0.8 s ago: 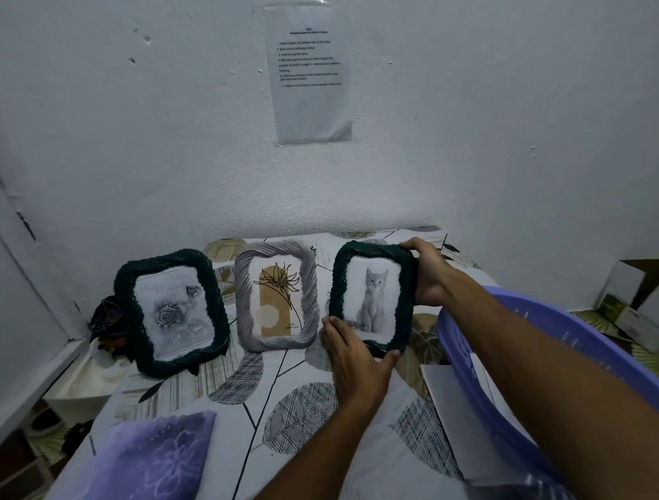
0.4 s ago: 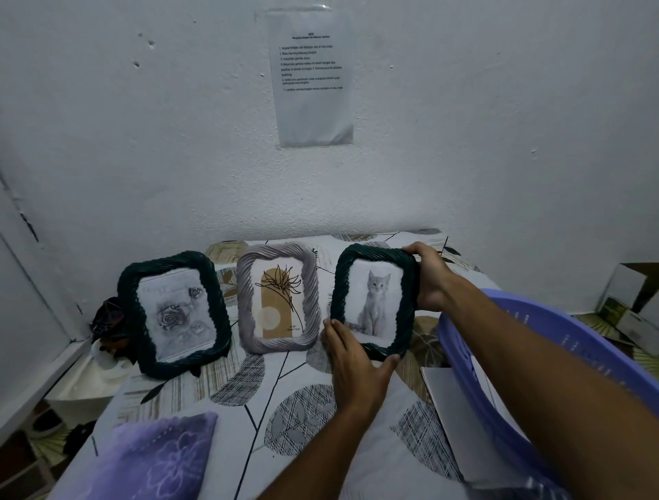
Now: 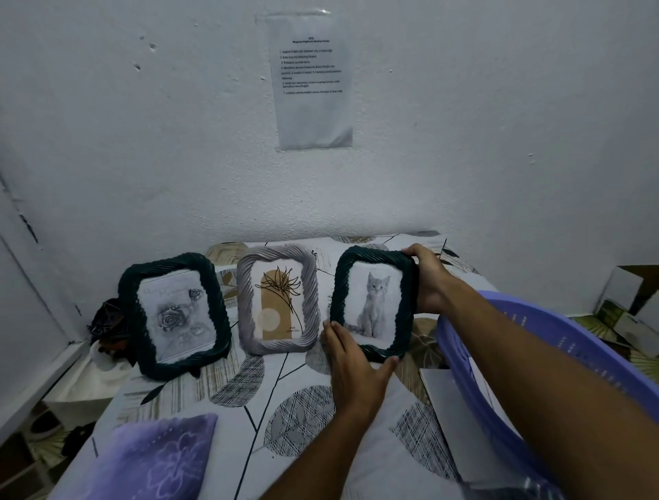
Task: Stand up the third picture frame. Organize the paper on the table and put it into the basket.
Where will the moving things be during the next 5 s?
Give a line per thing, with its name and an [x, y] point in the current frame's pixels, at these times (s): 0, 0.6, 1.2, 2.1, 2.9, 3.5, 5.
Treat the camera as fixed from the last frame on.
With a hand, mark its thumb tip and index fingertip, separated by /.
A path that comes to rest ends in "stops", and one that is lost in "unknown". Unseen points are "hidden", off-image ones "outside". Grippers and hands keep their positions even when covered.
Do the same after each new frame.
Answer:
stack of white papers with rose print: [464, 429] [464, 429] [464, 429] [464, 429] [478, 444] [485, 436] [422, 402]
purple plastic basket: [554, 386] [554, 386] [554, 386] [548, 392] [554, 392] [560, 392] [591, 406]
left hand: [394, 350]/[329, 318] [396, 350]/[330, 318] [393, 354]/[331, 319] [429, 430]/[436, 428] [442, 406]/[450, 425] [449, 403]/[471, 408] [392, 406]/[390, 389]
right hand: [397, 252]/[393, 268] [397, 253]/[397, 270] [400, 245]/[410, 264] [464, 361]/[470, 353] [472, 419]/[479, 380] [477, 414]/[477, 377] [489, 391]/[480, 369]

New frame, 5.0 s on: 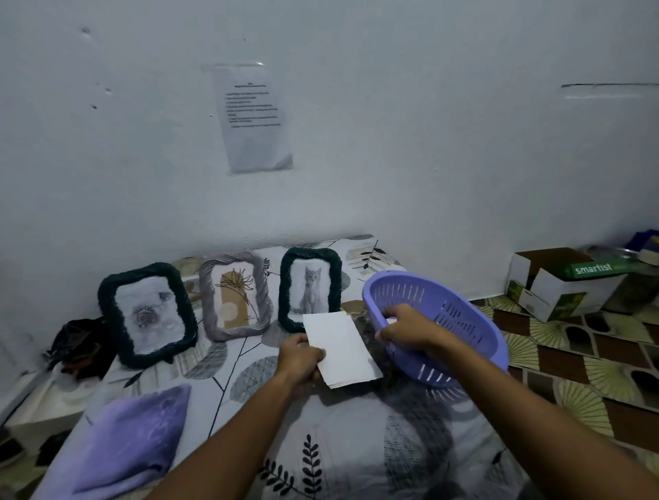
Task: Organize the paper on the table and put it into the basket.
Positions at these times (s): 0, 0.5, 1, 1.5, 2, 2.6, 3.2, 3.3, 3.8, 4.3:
stack of white papers with rose print: [342, 349] [275, 348] [256, 348] [255, 348] [284, 339] [388, 303] [409, 337] [411, 341] [419, 346] [419, 346]
left hand: [322, 356]/[319, 344] [252, 354]/[250, 339] [235, 356]/[232, 335] [252, 315]/[262, 322] [270, 335]/[273, 314] [350, 312]/[352, 307] [372, 334]/[376, 327] stops
right hand: [379, 331]/[377, 320] [373, 336]/[375, 328] [277, 349]/[273, 331] [262, 356]/[242, 340] [309, 330]/[305, 309] [415, 313]/[406, 301] [429, 328]/[427, 334] [430, 330]/[432, 336] [457, 296]/[457, 290] [470, 314]/[462, 316]

